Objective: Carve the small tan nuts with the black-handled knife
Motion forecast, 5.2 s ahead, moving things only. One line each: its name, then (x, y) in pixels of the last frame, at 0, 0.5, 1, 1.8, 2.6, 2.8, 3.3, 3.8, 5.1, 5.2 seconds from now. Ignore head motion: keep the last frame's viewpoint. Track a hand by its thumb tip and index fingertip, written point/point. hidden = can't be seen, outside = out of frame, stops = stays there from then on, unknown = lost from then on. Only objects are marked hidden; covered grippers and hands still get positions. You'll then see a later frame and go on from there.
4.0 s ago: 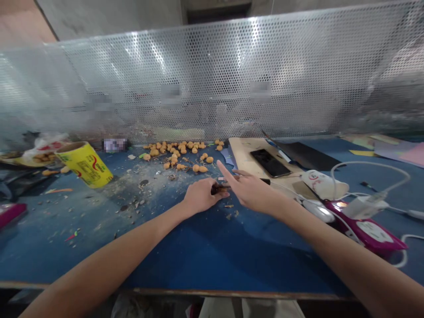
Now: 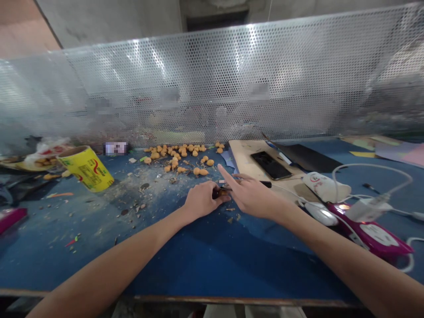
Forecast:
right hand: (237, 191)/(221, 167) (237, 191)/(221, 167) (231, 190)/(218, 168) (228, 191)/(220, 165) (229, 192)/(220, 166) (229, 192)/(220, 166) (232, 190)/(221, 165) stops

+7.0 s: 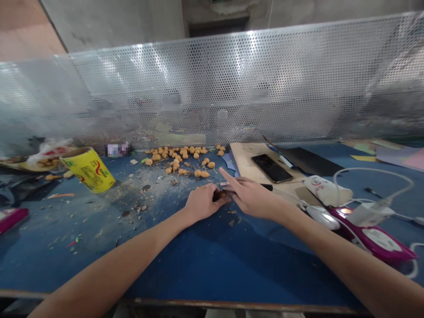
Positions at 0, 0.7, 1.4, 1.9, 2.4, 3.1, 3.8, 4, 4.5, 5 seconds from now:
small tan nut: (221, 195) (221, 195) (221, 195) (220, 195) (220, 195) (220, 195) (216, 180) (218, 183) (217, 185) (219, 192)
left hand: (230, 198)/(217, 198) (229, 198)/(217, 198) (230, 199)/(218, 198) (229, 199)/(218, 197) (229, 198)/(217, 198) (228, 198)/(217, 198) (218, 185)/(216, 175) (219, 188)/(220, 178) (219, 190)/(217, 181) (222, 195)/(215, 194)
right hand: (235, 193)/(221, 169) (236, 193)/(220, 171) (236, 193)/(221, 169) (235, 193)/(221, 169) (235, 192)/(220, 168) (235, 193)/(222, 169) (228, 191)/(221, 189) (228, 191)/(222, 187) (231, 190)/(223, 185) (230, 191)/(217, 183)

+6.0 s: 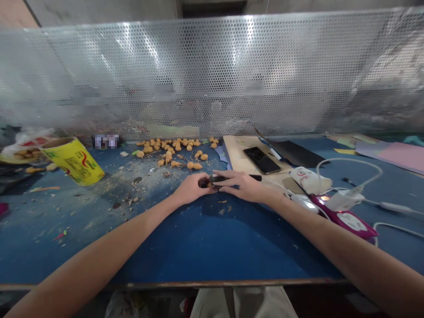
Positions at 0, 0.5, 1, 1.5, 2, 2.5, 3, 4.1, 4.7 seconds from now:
left hand: (218, 191)/(212, 187) (218, 192)/(214, 188) (219, 190)/(217, 186) (219, 194)/(217, 189) (220, 193)/(217, 180) (218, 199)/(222, 189) (218, 198)/(218, 180) (221, 193)/(215, 196) (221, 194)/(219, 195)
right hand: (222, 190)/(212, 183) (222, 190)/(214, 186) (223, 187)/(215, 181) (225, 181)/(215, 177) (226, 177)/(222, 178) (225, 197)/(217, 166) (227, 186)/(219, 176) (223, 186)/(219, 186) (224, 185)/(217, 185)

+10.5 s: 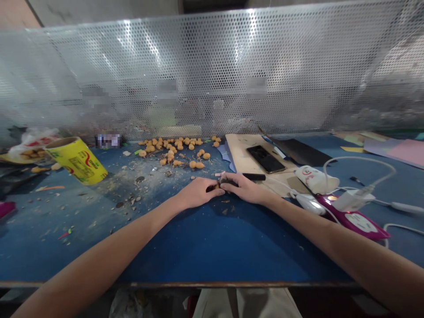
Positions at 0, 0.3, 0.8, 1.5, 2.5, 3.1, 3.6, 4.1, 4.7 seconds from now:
left hand: (225, 190)/(216, 197) (227, 192)/(219, 196) (228, 193)/(221, 196) (227, 193)/(217, 197) (219, 199)/(220, 192) (223, 201)/(221, 195) stops
right hand: (222, 183)/(224, 187) (221, 181)/(223, 185) (222, 182)/(224, 185) (223, 182)/(223, 185) (224, 188)/(219, 186) stops

